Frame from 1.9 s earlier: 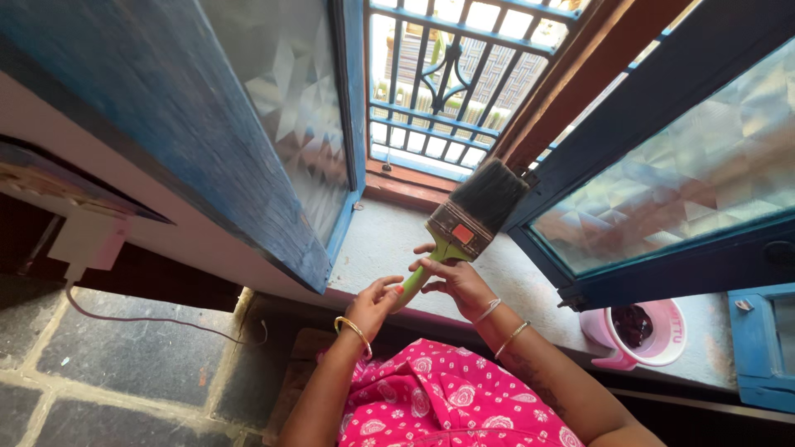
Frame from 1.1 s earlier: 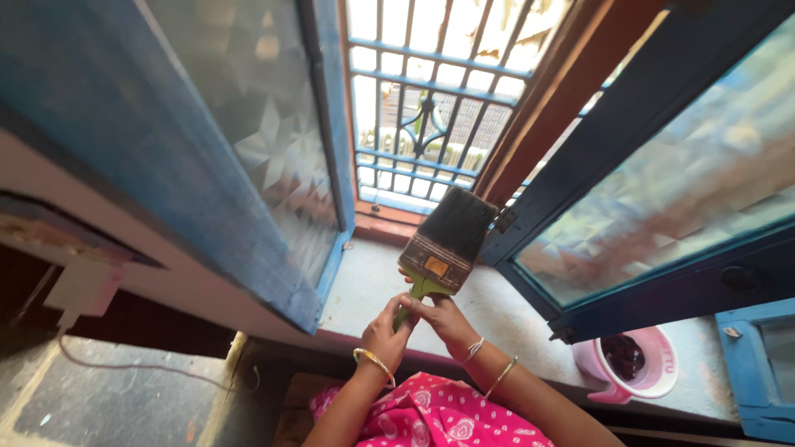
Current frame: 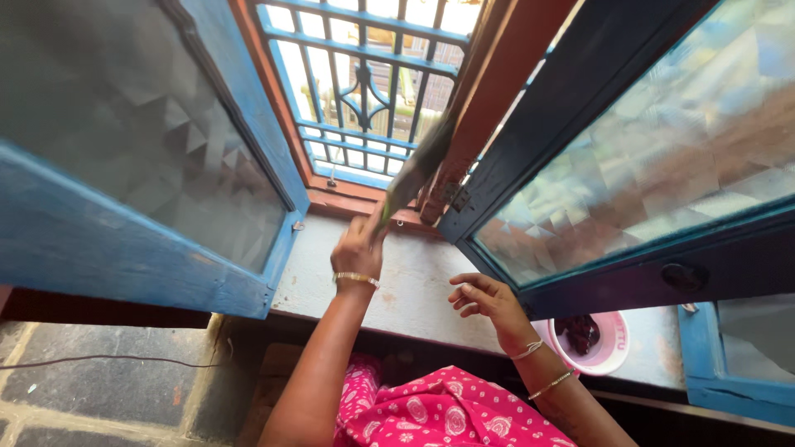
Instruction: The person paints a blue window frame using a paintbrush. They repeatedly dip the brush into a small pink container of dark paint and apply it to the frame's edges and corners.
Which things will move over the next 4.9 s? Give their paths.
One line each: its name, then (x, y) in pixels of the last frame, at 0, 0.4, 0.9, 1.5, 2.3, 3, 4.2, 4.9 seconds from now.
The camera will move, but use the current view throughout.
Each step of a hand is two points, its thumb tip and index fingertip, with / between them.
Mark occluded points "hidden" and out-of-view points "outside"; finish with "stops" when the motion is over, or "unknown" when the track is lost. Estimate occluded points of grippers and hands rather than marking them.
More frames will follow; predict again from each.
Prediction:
wide paintbrush with green handle: (406, 184) (399, 224) (406, 215) (421, 152) (439, 134) (388, 276) (442, 253) (438, 58)
left hand: (384, 231)/(382, 200) (384, 256)/(379, 238) (395, 246)/(382, 228) (393, 220)/(390, 184) (408, 208)/(402, 174) (367, 305)/(369, 300) (409, 294)/(413, 294) (400, 146)/(401, 133)
right hand: (467, 286)/(454, 284) (465, 290)/(453, 288) (469, 288)/(457, 286) (476, 290)/(465, 289) (483, 283)/(470, 281) (477, 279)/(464, 279) (431, 297)/(415, 275) (455, 268)/(445, 254)

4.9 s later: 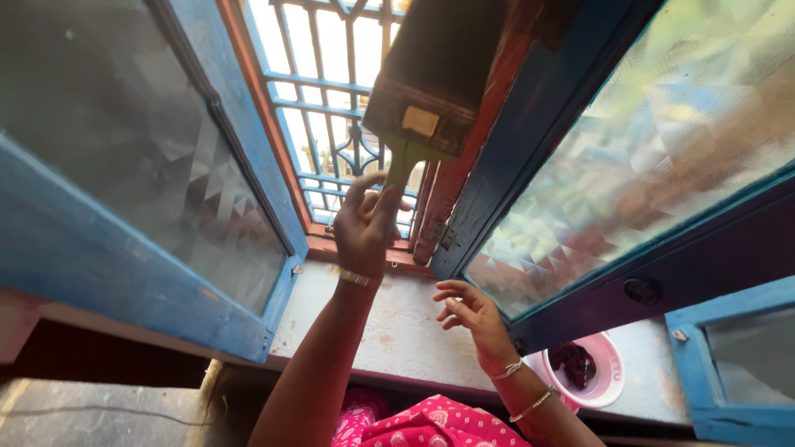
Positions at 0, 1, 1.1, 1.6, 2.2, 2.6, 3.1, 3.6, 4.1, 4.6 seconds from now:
wide paintbrush with green handle: (419, 122) (383, 152) (379, 113) (369, 243) (356, 244) (378, 262) (397, 281) (415, 313) (435, 291) (416, 41)
left hand: (392, 193)/(392, 183) (351, 215)/(344, 196) (352, 179)/(341, 148) (347, 272)/(349, 253) (335, 286)/(336, 270) (346, 304)/(347, 281) (369, 329)/(373, 318) (393, 363)/(411, 364) (408, 353)/(414, 337) (382, 171)/(367, 135)
right hand: (449, 301)/(439, 289) (428, 286)/(417, 283) (433, 286)/(423, 283) (437, 292)/(427, 288) (384, 292)/(372, 290) (354, 304)/(351, 293) (375, 334)/(372, 316) (403, 374)/(392, 353) (418, 354)/(408, 325) (438, 296)/(426, 296)

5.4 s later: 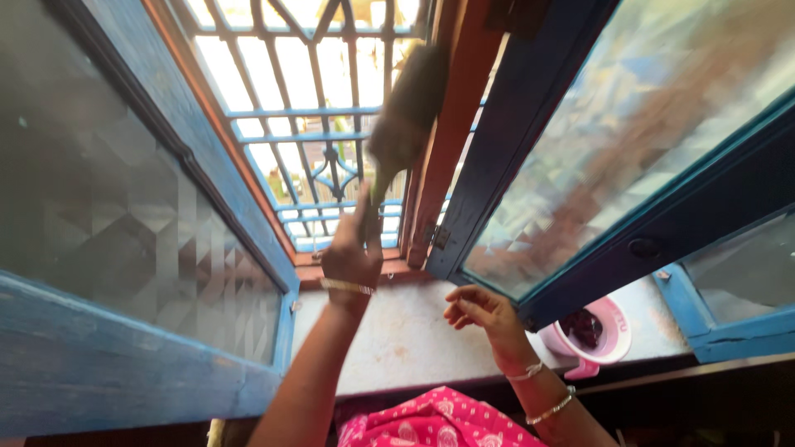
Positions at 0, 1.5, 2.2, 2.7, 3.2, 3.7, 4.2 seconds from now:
wide paintbrush with green handle: (395, 144) (401, 268) outside (417, 276) outside outside (656, 20)
left hand: (376, 218)/(363, 185) (376, 324)/(378, 304) (358, 316)/(350, 286) (364, 310)/(361, 285) (385, 301)/(384, 273) (384, 309)/(381, 282) (401, 302)/(400, 274)
right hand: (462, 300)/(450, 302) (409, 309)/(398, 304) (507, 47)/(466, 22) (425, 303)/(421, 314) (710, 102)/(678, 87) (765, 57)/(722, 33) (621, 115)/(587, 107)

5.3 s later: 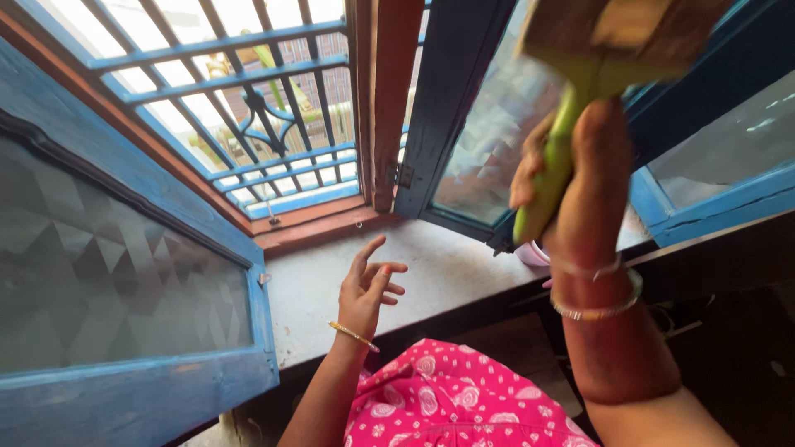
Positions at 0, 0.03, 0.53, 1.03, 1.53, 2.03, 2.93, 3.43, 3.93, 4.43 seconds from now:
wide paintbrush with green handle: (615, 31) (616, 28) (451, 264) (534, 125) outside outside (651, 12) outside hidden outside
dark blue window shutter with patterned glass and round knob: (507, 93) (507, 93) (507, 93) (507, 93) (507, 93) (507, 93) (507, 93) outside outside (535, 107)
left hand: (386, 268)/(380, 239) (386, 269)/(380, 240) (392, 278)/(386, 252) (432, 263)/(429, 235) (453, 256)/(447, 229) (465, 260)/(458, 232) (608, 169)/(596, 124) (645, 179)/outside unknown
right hand: (588, 126)/(544, 141) (599, 109)/(555, 124) (460, 275)/(453, 287) (554, 174)/(511, 174) (735, 33)/(664, 25) outside/(660, 11) (791, 113)/outside (723, 62)/outside (692, 74)/outside (669, 76)/outside

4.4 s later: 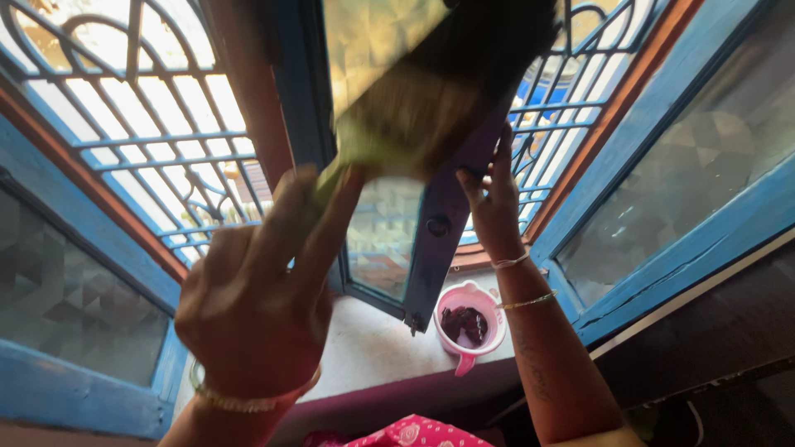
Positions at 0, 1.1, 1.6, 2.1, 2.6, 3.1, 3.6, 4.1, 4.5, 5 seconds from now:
wide paintbrush with green handle: (397, 127) (373, 233) (282, 140) (336, 311) (280, 76) (281, 144) (403, 159) (340, 232) (322, 164) (319, 250)
dark blue window shutter with patterned glass and round knob: (388, 192) (375, 148) (370, 163) (371, 168) (384, 152) (399, 142) (396, 128) (401, 145) (400, 161) (383, 176)
left hand: (302, 241)/(342, 179) (321, 291)/(349, 252) (266, 210)/(265, 185) (299, 348)/(330, 313) (232, 136)/(257, 97) (249, 190)/(259, 151) (335, 209)/(364, 186) (294, 255)/(315, 233) (286, 213)/(291, 190) (289, 285)/(295, 261)
right hand: (460, 173)/(508, 124) (448, 238)/(459, 204) (440, 241)/(449, 202) (444, 242)/(453, 205) (450, 242)/(464, 209) (460, 246)/(480, 221) (463, 245)/(481, 218) (462, 248)/(479, 221) stops

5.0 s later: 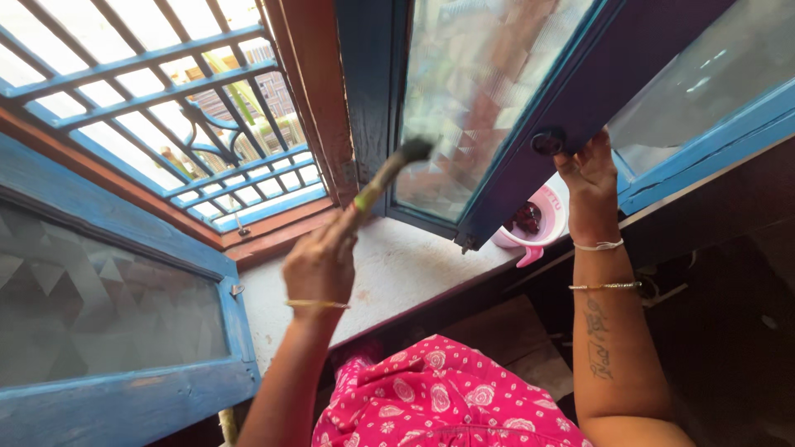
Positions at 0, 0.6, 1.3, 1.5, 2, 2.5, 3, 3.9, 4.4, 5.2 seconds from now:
wide paintbrush with green handle: (376, 186) (415, 251) (444, 203) (431, 233) (355, 242) (468, 288) (340, 244) (336, 193) (376, 256) (373, 249)
dark blue window shutter with patterned glass and round knob: (478, 75) (482, 84) (476, 97) (473, 113) (477, 116) (468, 127) (469, 129) (487, 87) (471, 114) (470, 145)
left hand: (352, 235)/(352, 206) (400, 281)/(394, 256) (415, 248)/(415, 217) (409, 269)/(411, 244) (349, 286)/(342, 269) (439, 316)/(449, 299) (337, 282)/(331, 267) (327, 255)/(318, 227) (375, 287)/(365, 270) (367, 284)/(362, 269)
right hand: (553, 153)/(577, 114) (556, 159)/(579, 122) (560, 154)/(587, 116) (560, 154)/(583, 120) (558, 159)/(582, 124) (554, 159)/(578, 128) (555, 163)/(577, 138) (552, 167)/(574, 134) (548, 166)/(573, 128) (552, 173)/(575, 146)

